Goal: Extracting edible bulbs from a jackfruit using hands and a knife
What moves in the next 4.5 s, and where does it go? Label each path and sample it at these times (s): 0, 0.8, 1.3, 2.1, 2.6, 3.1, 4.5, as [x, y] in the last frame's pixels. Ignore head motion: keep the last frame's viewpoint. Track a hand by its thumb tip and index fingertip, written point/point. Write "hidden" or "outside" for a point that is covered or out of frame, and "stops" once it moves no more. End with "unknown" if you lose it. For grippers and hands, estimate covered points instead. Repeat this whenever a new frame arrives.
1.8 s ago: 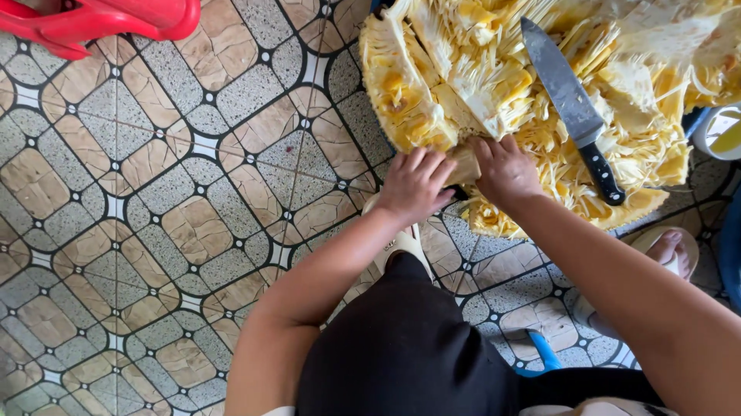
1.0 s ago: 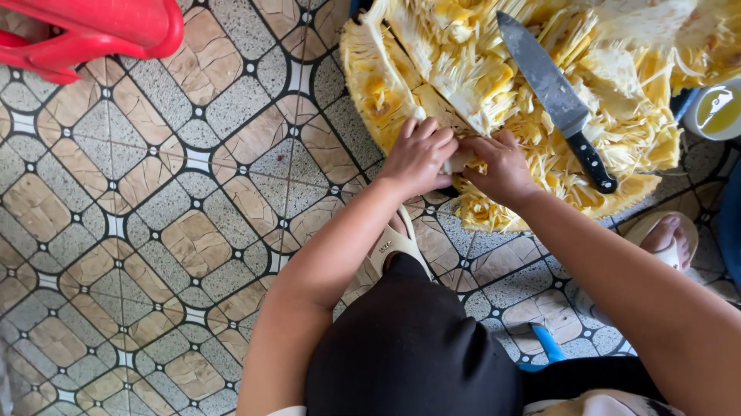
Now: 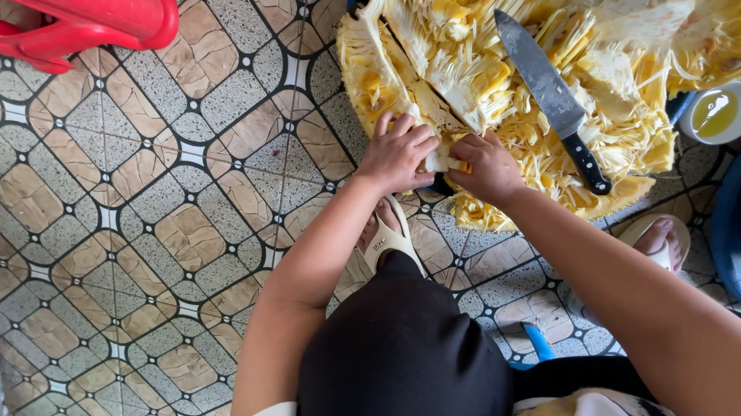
slim yellow jackfruit bulb: hidden hidden hidden hidden hidden [521, 157] [567, 142]
left hand: [433, 170]/[432, 145] [440, 175]/[440, 140] [440, 172]/[436, 133] [429, 170]/[429, 138] [428, 170]/[429, 136] [461, 164]/[456, 125] [542, 184]/[549, 164]
right hand: [443, 172]/[452, 158] [447, 169]/[461, 167] [470, 160]/[474, 152] [448, 170]/[472, 164] [473, 163]/[478, 162] [522, 131]/[517, 138] [623, 95]/[558, 109]

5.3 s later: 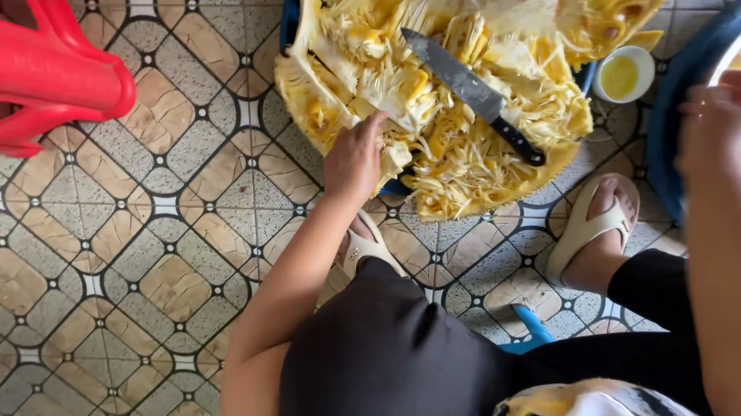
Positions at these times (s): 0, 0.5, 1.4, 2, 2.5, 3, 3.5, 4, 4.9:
left hand: [381, 143]/[386, 123] [396, 162]/[390, 153] [395, 203]/[392, 174] [413, 183]/[400, 169] [405, 173]/[393, 165] [403, 177]/[394, 167] [396, 175]/[388, 160] [394, 179]/[394, 162] [399, 181]/[402, 162]
right hand: [618, 118]/[633, 109] [405, 178]/[394, 141] [398, 183]/[395, 169] [408, 175]/[399, 160] [399, 171]/[389, 156] [405, 171]/[391, 158] [398, 180]/[394, 159] [395, 182]/[400, 168] [408, 177]/[410, 175]

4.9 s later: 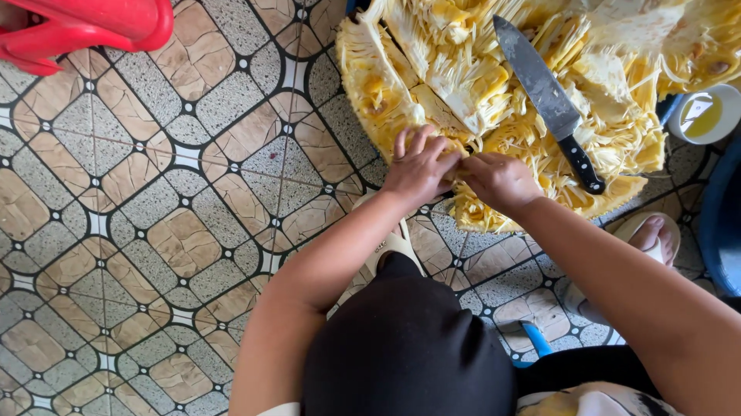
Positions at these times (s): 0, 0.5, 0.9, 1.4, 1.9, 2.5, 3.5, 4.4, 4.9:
left hand: [447, 177]/[455, 157] [441, 169]/[441, 158] [435, 185]/[444, 159] [429, 178]/[434, 161] [423, 184]/[414, 166] [413, 184]/[410, 169] [398, 185]/[401, 171] [396, 187]/[394, 174] [387, 201]/[387, 188]
right hand: [460, 175]/[462, 173] [483, 172]/[481, 172] outside [443, 181]/[440, 152] [430, 171]/[425, 158] [465, 167]/[465, 164] [422, 153]/[438, 134] [464, 169]/[453, 144] [469, 181]/[461, 152]

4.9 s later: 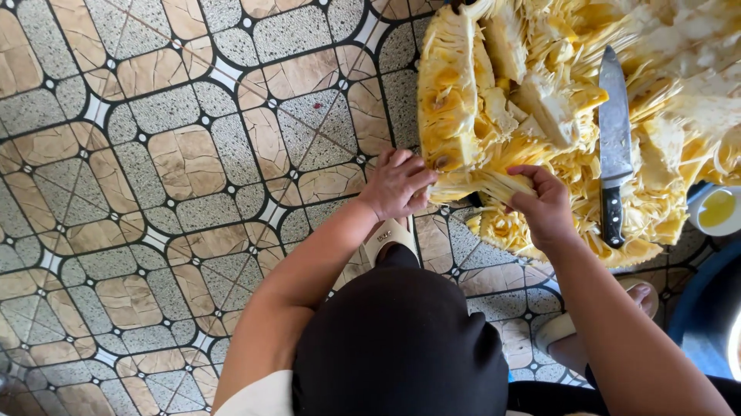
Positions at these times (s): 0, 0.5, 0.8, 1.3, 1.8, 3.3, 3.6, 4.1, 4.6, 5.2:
plump yellow jackfruit bulbs: [518, 159] [512, 163] hidden hidden hidden [587, 213] [704, 268] outside outside [682, 255]
pale jackfruit fibre strands: hidden hidden hidden hidden hidden hidden [708, 217] outside outside outside
left hand: [428, 192]/[432, 180] [469, 189]/[479, 176] [467, 192]/[474, 176] [465, 192]/[472, 177] [467, 190]/[472, 175] [467, 191]/[470, 177] [559, 183]/[575, 147] outside outside [721, 242]/[674, 194]
right hand: [510, 200]/[512, 171] [503, 198]/[497, 172] [499, 202]/[491, 163] [485, 183]/[492, 174] [489, 175]/[499, 173] [576, 227]/[579, 219] [725, 244]/[679, 229] outside outside outside

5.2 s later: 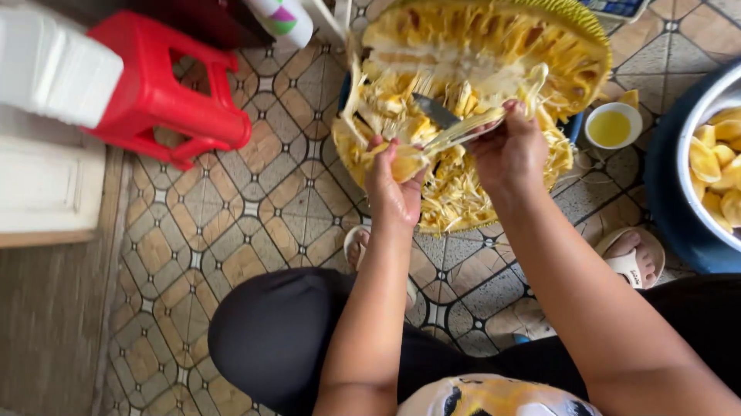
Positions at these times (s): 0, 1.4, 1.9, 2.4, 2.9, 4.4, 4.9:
plump yellow jackfruit bulbs: [402, 162] [435, 152] [445, 161] [426, 147] [434, 148] [404, 157] [421, 140]
left hand: [389, 146]/[377, 140] [436, 157]/[429, 138] [448, 165]/[446, 150] [425, 145]/[419, 135] [448, 150]/[437, 123] [381, 138]/[400, 145] [400, 134]/[413, 135]
right hand: [519, 104]/[510, 107] [462, 131]/[459, 130] [476, 108]/[476, 106] [473, 131]/[471, 125] [455, 142]/[451, 136] [472, 126]/[467, 100] [430, 147]/[435, 144]

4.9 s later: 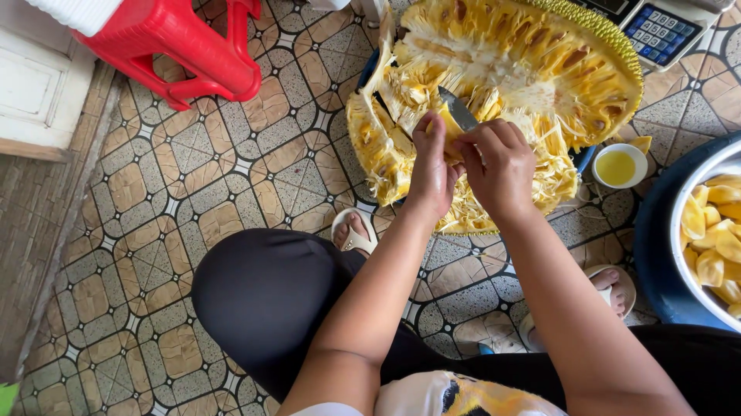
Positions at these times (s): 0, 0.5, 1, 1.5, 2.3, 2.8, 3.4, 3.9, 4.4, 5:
plump yellow jackfruit bulbs: [448, 131] [422, 133] [408, 126] [424, 129] [423, 126] [582, 158] hidden hidden hidden hidden
left hand: [429, 119]/[438, 124] [407, 110]/[406, 121] [393, 119]/[412, 109] [419, 123]/[433, 120] [392, 112]/[423, 98] [511, 126]/[494, 105] [372, 129]/[375, 125] [410, 201]/[407, 177] [390, 199]/[390, 183] [399, 198]/[395, 177]
right hand: [456, 140]/[462, 138] [500, 115]/[501, 125] [477, 147]/[478, 123] [434, 160]/[434, 156] [490, 140]/[493, 138] [588, 147]/[596, 147] [511, 171]/[508, 164] [419, 193]/[413, 174] [402, 190]/[397, 178] [403, 187]/[410, 179]

